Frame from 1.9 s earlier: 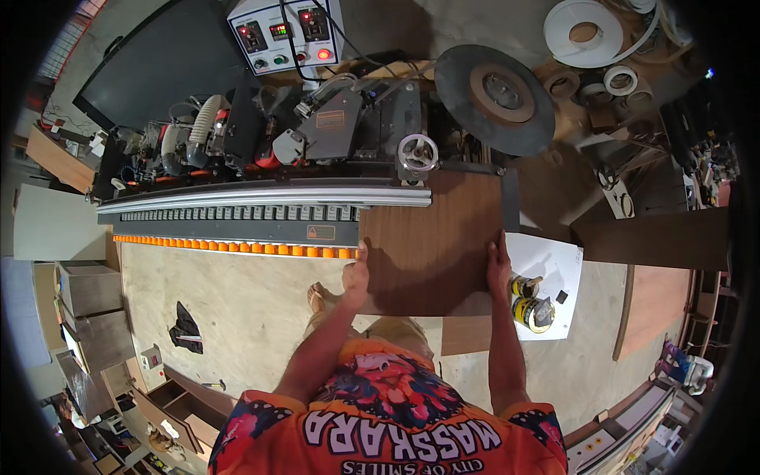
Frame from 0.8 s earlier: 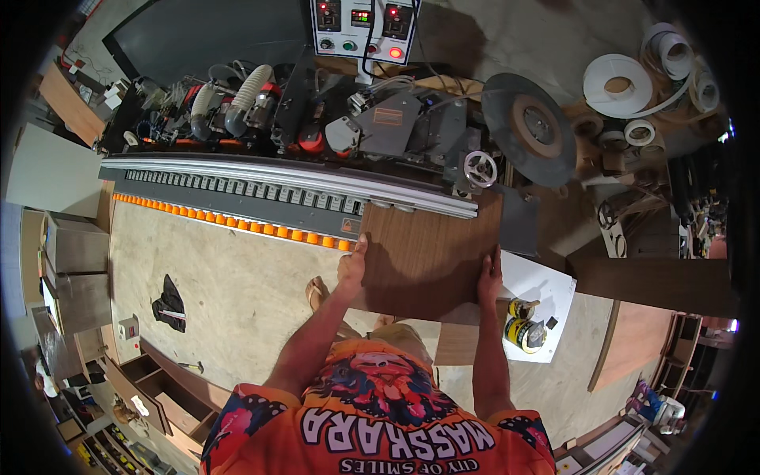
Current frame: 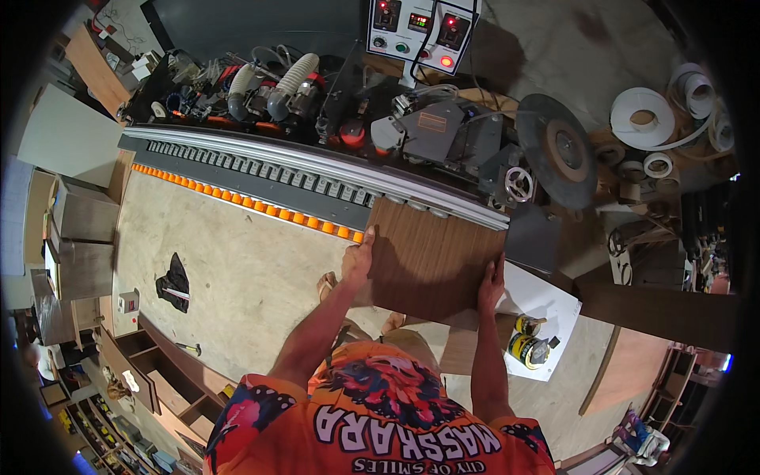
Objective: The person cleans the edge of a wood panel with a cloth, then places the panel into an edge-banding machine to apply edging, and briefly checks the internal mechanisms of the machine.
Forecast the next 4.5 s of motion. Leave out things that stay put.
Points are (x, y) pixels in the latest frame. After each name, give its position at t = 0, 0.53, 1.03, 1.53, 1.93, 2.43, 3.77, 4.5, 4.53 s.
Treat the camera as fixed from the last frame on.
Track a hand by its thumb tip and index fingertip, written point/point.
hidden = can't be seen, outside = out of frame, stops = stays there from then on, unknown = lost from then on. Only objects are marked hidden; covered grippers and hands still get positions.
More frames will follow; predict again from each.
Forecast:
brown wood-grain panel: (435, 261) (416, 257) (396, 253) (381, 248) (368, 244) (354, 241) (315, 226) (295, 222) (294, 221)
left hand: (371, 229)/(363, 252) (355, 235)/(331, 233) (387, 308)/(403, 278) (367, 298)/(391, 269) (357, 292)/(376, 266) (344, 295)/(362, 261) (299, 279)/(317, 246) (277, 268)/(296, 239) (276, 268)/(295, 239)
right hand: (492, 263)/(506, 251) (432, 325)/(476, 297) (421, 322)/(462, 295) (405, 318)/(447, 290) (399, 317)/(437, 284) (397, 319)/(430, 282) (406, 334)/(417, 323) stops

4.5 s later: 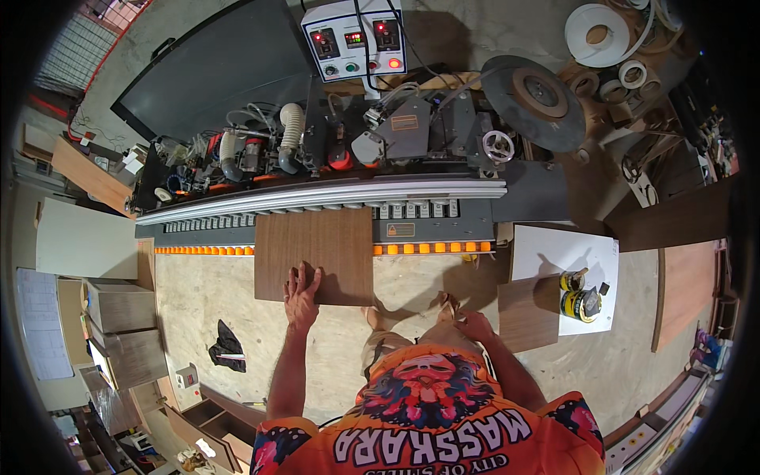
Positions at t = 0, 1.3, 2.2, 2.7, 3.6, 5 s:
brown wood-grain panel: (313, 255) (283, 257) (263, 257) (253, 257) (238, 257) (216, 257)
left hand: (311, 302)/(320, 271) (284, 299)/(289, 268) (267, 295)/(269, 267) (270, 295)/(260, 267) (258, 292)/(248, 265) unknown
right hand: (454, 324)/(459, 311) (409, 320)/(417, 307) (314, 309)/(324, 266) (300, 308)/(308, 270) (281, 305)/(290, 269) (253, 304)/(261, 269)

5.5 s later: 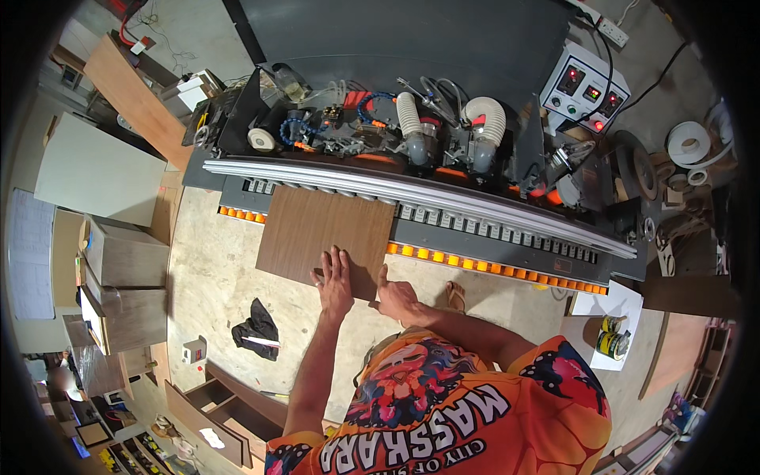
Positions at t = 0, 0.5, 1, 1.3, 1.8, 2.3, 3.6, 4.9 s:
brown wood-grain panel: (325, 241) (315, 236) (304, 238) (300, 238) (289, 233) (280, 233) (255, 227) (236, 212)
left hand: (342, 286)/(341, 253) (314, 289)/(291, 281) (301, 279)/(308, 281) (285, 270)/(297, 275) (260, 251)/(267, 248) (252, 248)/(260, 244) (227, 244)/(234, 241) (209, 235)/(222, 232)
right hand: (374, 305)/(389, 266) (364, 275)/(375, 264) (366, 164)/(380, 163) (372, 156)/(373, 156) (383, 160)/(387, 167) (468, 350)/(462, 354) (331, 160)/(337, 156) (361, 261)/(365, 259)

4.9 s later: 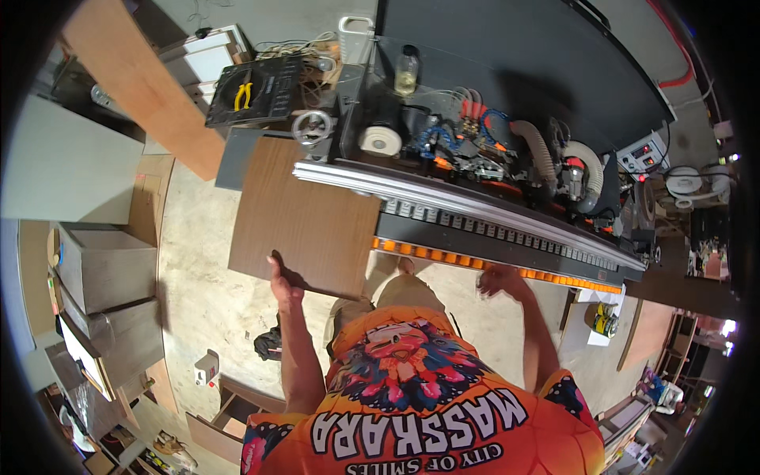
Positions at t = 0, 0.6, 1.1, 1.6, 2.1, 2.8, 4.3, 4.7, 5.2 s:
brown wood-grain panel: (304, 223) (289, 213) (268, 221) (214, 285) (366, 342) (591, 410) (631, 436) (628, 431) (629, 425)
left hand: (271, 257)/(281, 248) (248, 263)/(264, 244) (238, 275)/(253, 257) (245, 317)/(260, 286) (320, 317)/(351, 278) (584, 374)/(586, 365) (629, 450)/(637, 441) (632, 452)/(637, 447) (652, 439)/(654, 436)
right hand: (488, 285)/(489, 282) (384, 259)/(382, 261) (329, 239)/(333, 249) (284, 305)/(291, 294) (444, 406)/(461, 400) outside (602, 458)/(600, 449) (614, 433)/(611, 427) (624, 440)/(625, 432)

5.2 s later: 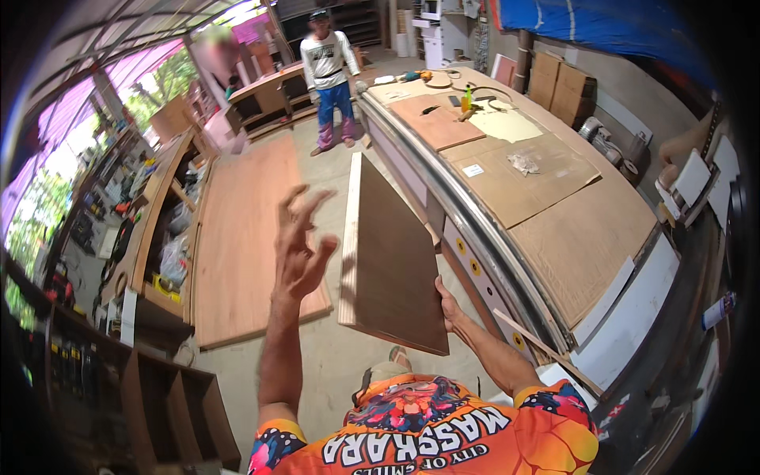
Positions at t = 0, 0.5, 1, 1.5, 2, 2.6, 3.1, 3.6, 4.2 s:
brown wood-grain panel: (389, 261) (399, 181) (410, 148) (428, 148) (434, 142) (434, 142) hidden hidden hidden
left hand: (332, 234)/(321, 202) (324, 124)/(339, 130) (325, 236)/(326, 240) (309, 151)/(308, 155) (360, 183)/(357, 188) (385, 265)/(382, 260) (410, 404)/(412, 402) (408, 473)/(417, 471) outside
right hand: (437, 278)/(412, 287) (432, 195)/(418, 202) (440, 157)/(442, 173) (437, 162)/(434, 176) (413, 192)/(406, 197) (320, 337)/(321, 353) (300, 364)/(298, 356) (316, 430)/(315, 432) outside

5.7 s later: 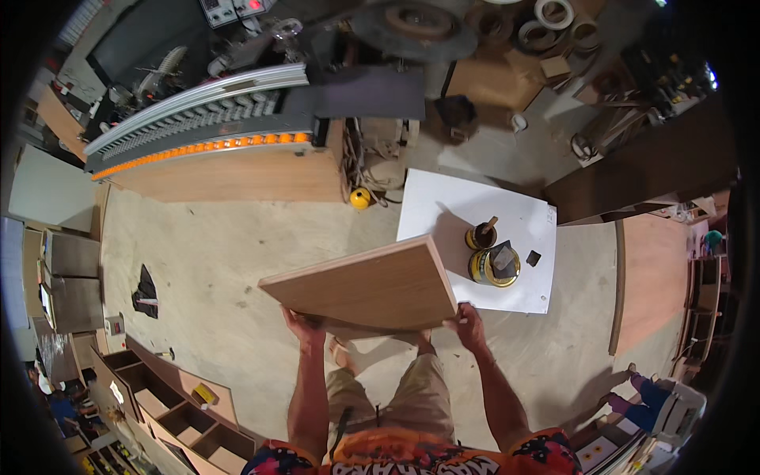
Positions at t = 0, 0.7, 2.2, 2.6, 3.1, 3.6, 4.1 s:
brown wood-grain panel: (368, 289) (268, 355) (362, 197) (349, 143) (341, 130) (356, 124) (350, 132)
left hand: (282, 302)/(299, 288) (114, 296)/(126, 307) (280, 219)/(289, 223) (281, 178)/(287, 187) (282, 163)/(279, 183) (276, 155)/(276, 168) (269, 158)/(273, 168)
right hand: (447, 324)/(458, 314) (444, 332)/(430, 310) (449, 209)/(443, 214) (417, 139)/(418, 147) (400, 126)/(425, 112) (394, 126)/(422, 116) (388, 129)/(417, 113)

